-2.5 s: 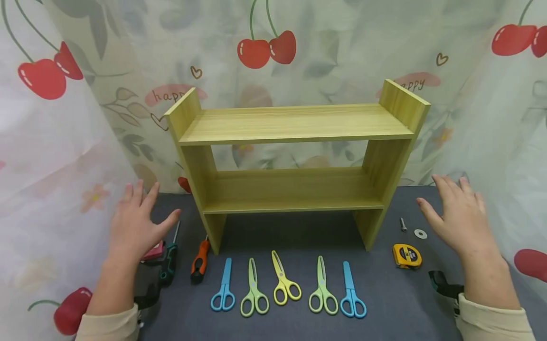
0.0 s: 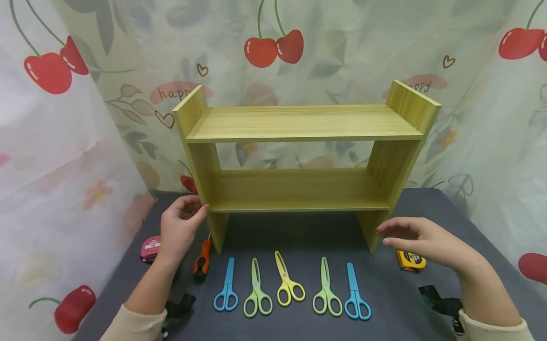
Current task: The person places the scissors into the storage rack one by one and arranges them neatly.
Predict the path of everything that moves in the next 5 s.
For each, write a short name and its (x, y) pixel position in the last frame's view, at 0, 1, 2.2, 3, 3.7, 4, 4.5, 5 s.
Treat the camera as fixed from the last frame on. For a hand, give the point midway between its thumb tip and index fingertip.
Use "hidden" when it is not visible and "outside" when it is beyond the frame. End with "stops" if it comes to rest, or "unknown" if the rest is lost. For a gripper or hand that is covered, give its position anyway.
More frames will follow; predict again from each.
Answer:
blue scissors: (356, 295) (356, 295) (354, 292) (371, 270) (395, 262) (405, 257) (422, 243) (432, 219)
right hand: (378, 234) (366, 276) (364, 294) (384, 274) (409, 271) (416, 268) (431, 253) (440, 231)

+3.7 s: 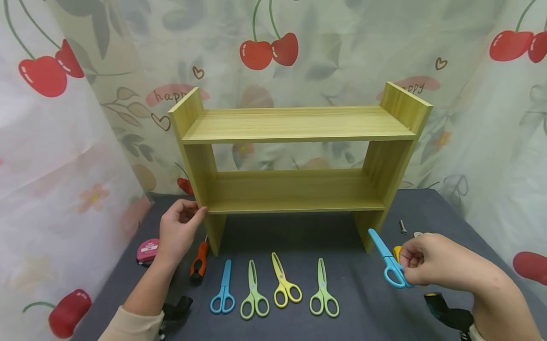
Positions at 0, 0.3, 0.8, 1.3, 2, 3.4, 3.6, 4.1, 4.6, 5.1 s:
blue scissors: (390, 261) (400, 256) (416, 242) (426, 218) (432, 167) (332, 91) (315, 87) (266, 85) (224, 95) (207, 120)
right hand: (404, 271) (411, 267) (425, 253) (434, 230) (436, 185) (345, 106) (329, 103) (280, 101) (242, 106) (225, 124)

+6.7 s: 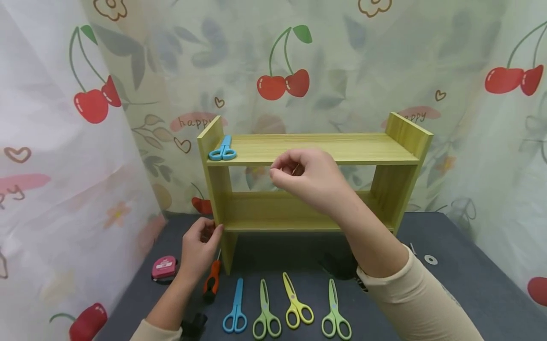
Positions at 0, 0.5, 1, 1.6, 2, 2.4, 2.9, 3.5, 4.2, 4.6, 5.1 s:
light green scissors: (334, 313) (334, 313) (334, 313) (334, 313) (334, 313) (334, 313) (334, 313) (334, 313) (337, 303) (350, 295) (370, 281)
right hand: (273, 176) (295, 215) (322, 251) (350, 268) (348, 276) (350, 282) (345, 299) (341, 312) (353, 303) (364, 295) (384, 284)

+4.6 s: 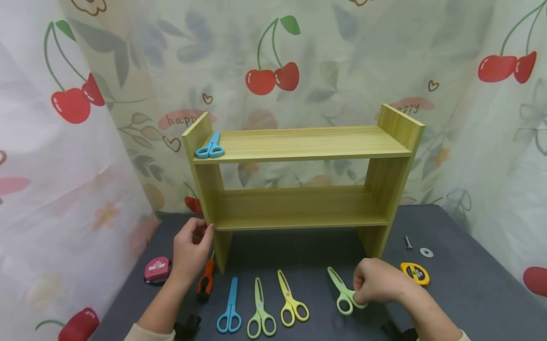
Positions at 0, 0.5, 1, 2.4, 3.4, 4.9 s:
light green scissors: (344, 293) (364, 277) (385, 271) (441, 235) (430, 178) (338, 100)
right hand: (359, 291) (378, 280) (400, 276) (450, 245) (440, 191) (352, 110)

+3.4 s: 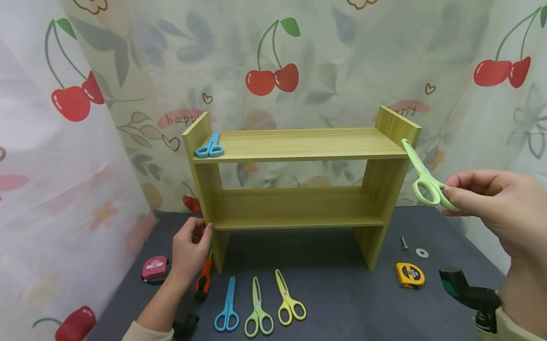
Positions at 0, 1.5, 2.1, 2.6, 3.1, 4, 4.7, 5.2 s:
light green scissors: (426, 179) (338, 101) (300, 95) (268, 102) (244, 122) (240, 145) stops
right hand: (436, 192) (351, 112) (312, 104) (287, 112) (267, 127) (255, 148) (265, 145) (274, 144)

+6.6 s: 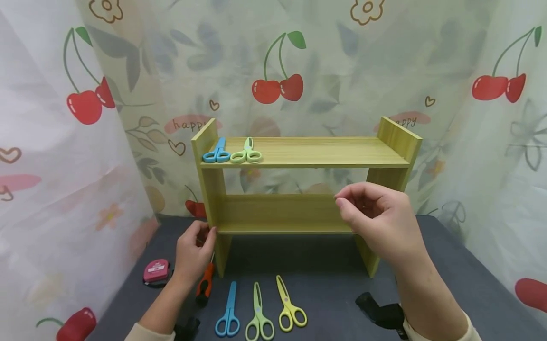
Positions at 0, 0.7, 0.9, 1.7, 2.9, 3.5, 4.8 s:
yellow scissors: (287, 306) (287, 306) (287, 306) (287, 306) (287, 306) (287, 304) (293, 295)
right hand: (335, 201) (331, 237) (324, 246) (305, 269) (297, 301) (298, 306) (307, 303)

